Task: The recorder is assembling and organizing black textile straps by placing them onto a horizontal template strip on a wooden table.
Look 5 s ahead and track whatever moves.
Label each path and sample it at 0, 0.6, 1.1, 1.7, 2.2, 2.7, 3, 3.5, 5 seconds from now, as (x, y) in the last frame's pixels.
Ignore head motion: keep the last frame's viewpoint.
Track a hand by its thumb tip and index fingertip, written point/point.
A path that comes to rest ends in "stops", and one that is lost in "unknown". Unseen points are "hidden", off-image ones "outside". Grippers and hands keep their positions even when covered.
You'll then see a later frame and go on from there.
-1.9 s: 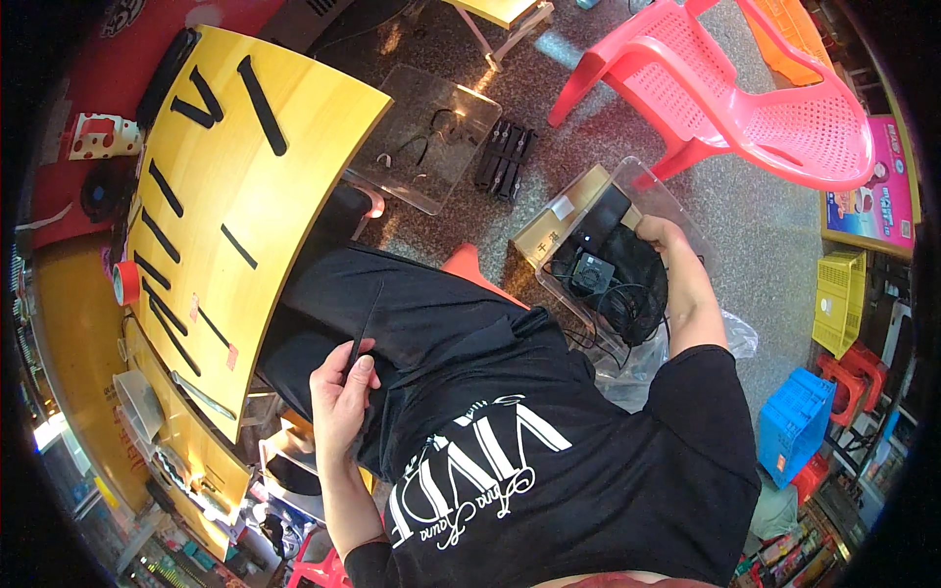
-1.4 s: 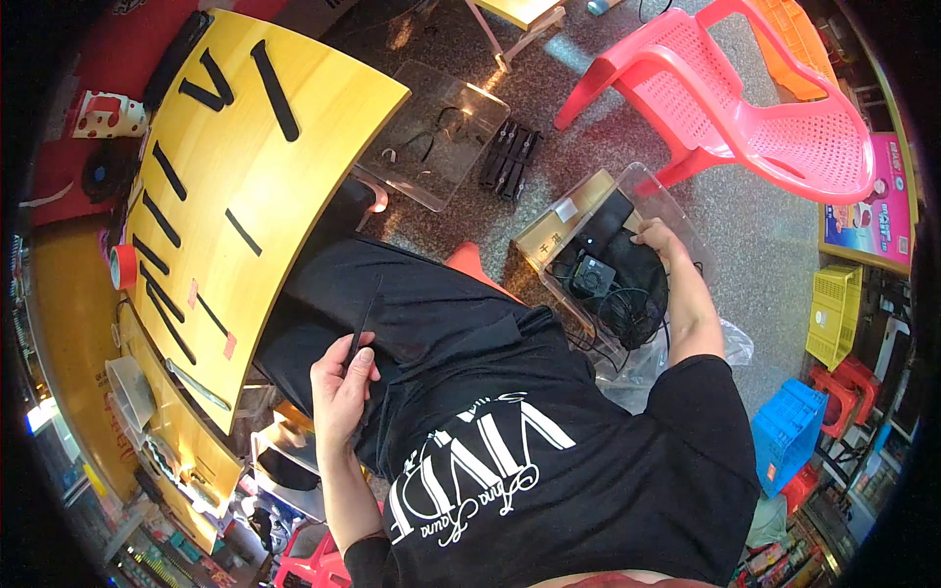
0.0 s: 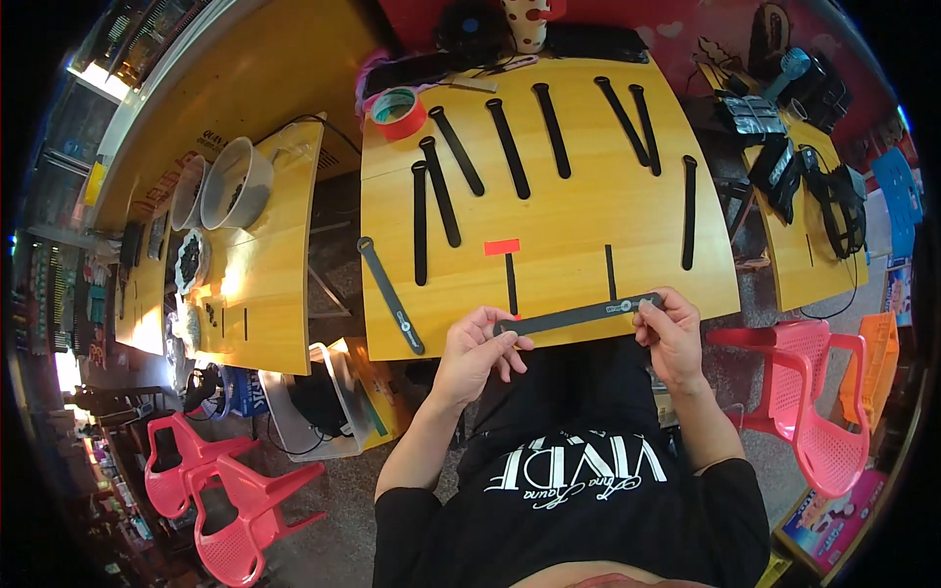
black strap with white logo: (578, 315) (561, 268) (564, 266) (560, 262) stops
black strap with white logo: (690, 212) (690, 212) (690, 212) (690, 212) (690, 212) (690, 212) (690, 212) (690, 212) (589, 329)
left hand: (511, 332)/(519, 324) (491, 276)/(492, 269) (489, 280)/(489, 274) (489, 278)/(489, 273) (488, 279)/(489, 272) (497, 274)/(496, 265) (498, 275)/(497, 265) (476, 269)/(479, 257) (510, 343)/(519, 323)
right hand: (645, 304)/(642, 302) (636, 264)/(637, 260) (633, 263)/(637, 262) (630, 259)/(630, 257) (629, 257)/(628, 255) (631, 256)/(629, 255) (628, 258)/(627, 256) (639, 268)/(645, 262) (657, 311)/(651, 317)

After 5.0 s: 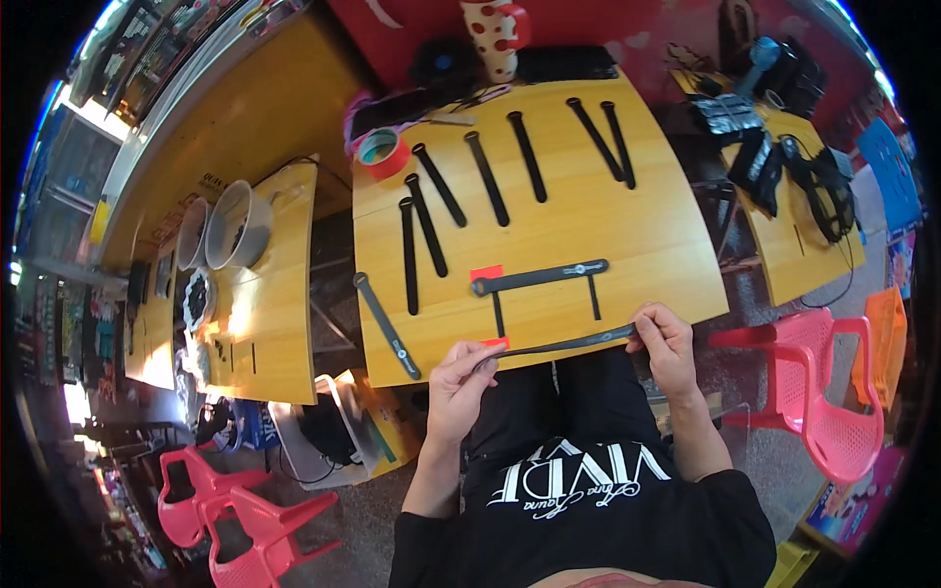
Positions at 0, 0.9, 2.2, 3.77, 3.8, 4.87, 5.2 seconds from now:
black strap with white logo: (570, 344) (534, 298) (539, 289) stops
left hand: (494, 364)/(501, 345) (468, 319)/(462, 308) (470, 313)/(464, 305) (477, 306)/(471, 301) (477, 307)/(470, 301) (469, 303)/(467, 299) (469, 305)/(468, 300)
right hand: (635, 320)/(631, 327) (607, 287)/(606, 284) (609, 282)/(609, 278) (614, 279)/(612, 276) (614, 280)/(611, 277) (618, 276)/(618, 275) (619, 278)/(618, 272)

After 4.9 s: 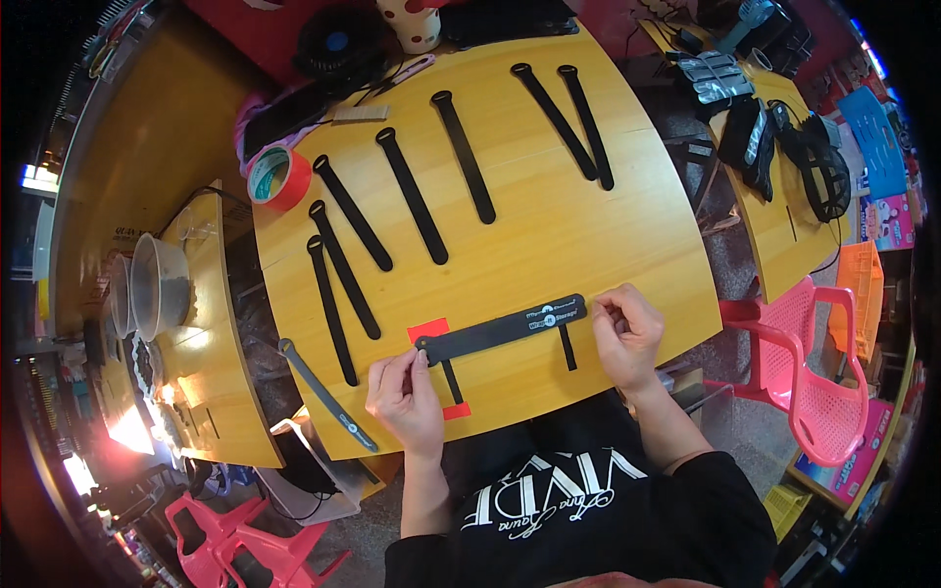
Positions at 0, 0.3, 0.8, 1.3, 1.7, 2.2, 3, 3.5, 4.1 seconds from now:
black strap with white logo: (503, 337) (503, 337) (506, 334) (456, 344) (463, 341) (508, 379) (502, 488) (536, 421) (622, 481)
left hand: (419, 356)/(416, 352) (418, 357)/(417, 352) (410, 365)/(401, 342) (542, 302)/(568, 246) (541, 311)/(570, 255) (520, 317)/(553, 290) (480, 507)/(499, 465) (476, 457)/(481, 449) (571, 480)/(566, 470)
right hand: (599, 304)/(600, 306) (600, 306)/(599, 302) (593, 308)/(597, 295) (578, 302)/(592, 272) (573, 331)/(574, 323) (524, 425)/(518, 426) (566, 486)/(577, 491) (601, 370)/(598, 370) (575, 310)/(583, 308)

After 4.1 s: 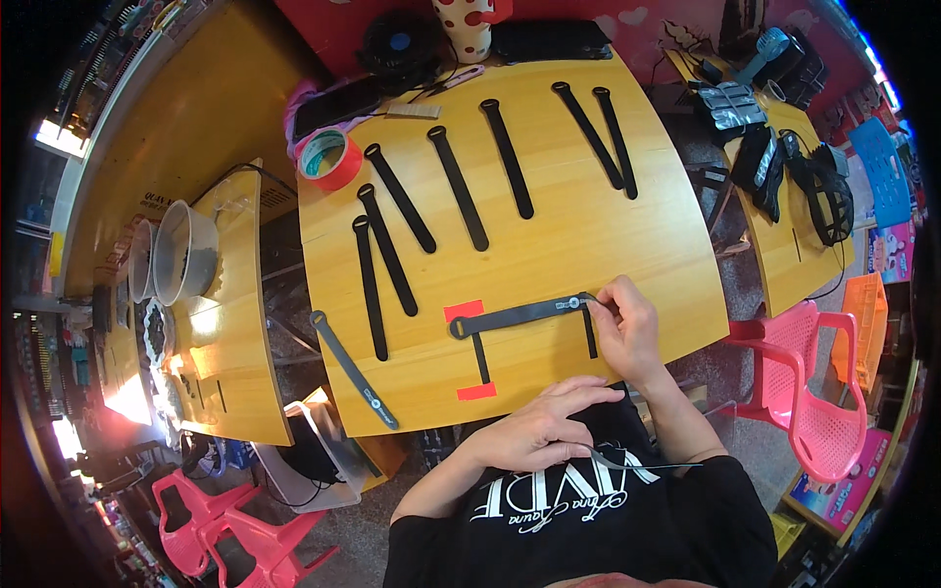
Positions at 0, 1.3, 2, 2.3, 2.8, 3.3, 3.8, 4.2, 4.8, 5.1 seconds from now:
black strap with white logo: (635, 466) (624, 443) (602, 419) (570, 398) (533, 334) (541, 335) (541, 336) (534, 330) stops
left hand: (588, 461)/(582, 454) (571, 446)/(574, 436) (546, 432)/(553, 425) (519, 420)/(524, 413) (461, 349)/(458, 336) (462, 353)/(455, 344) (459, 354)/(453, 350) (452, 352)/(446, 348) stops
right hand: (598, 305)/(606, 303) (607, 291)/(608, 298) (660, 370)/(652, 364) (640, 367)/(639, 367) (613, 311)/(608, 305) (624, 319)/(625, 311) (626, 317)/(629, 312) (617, 312)/(616, 305) stops

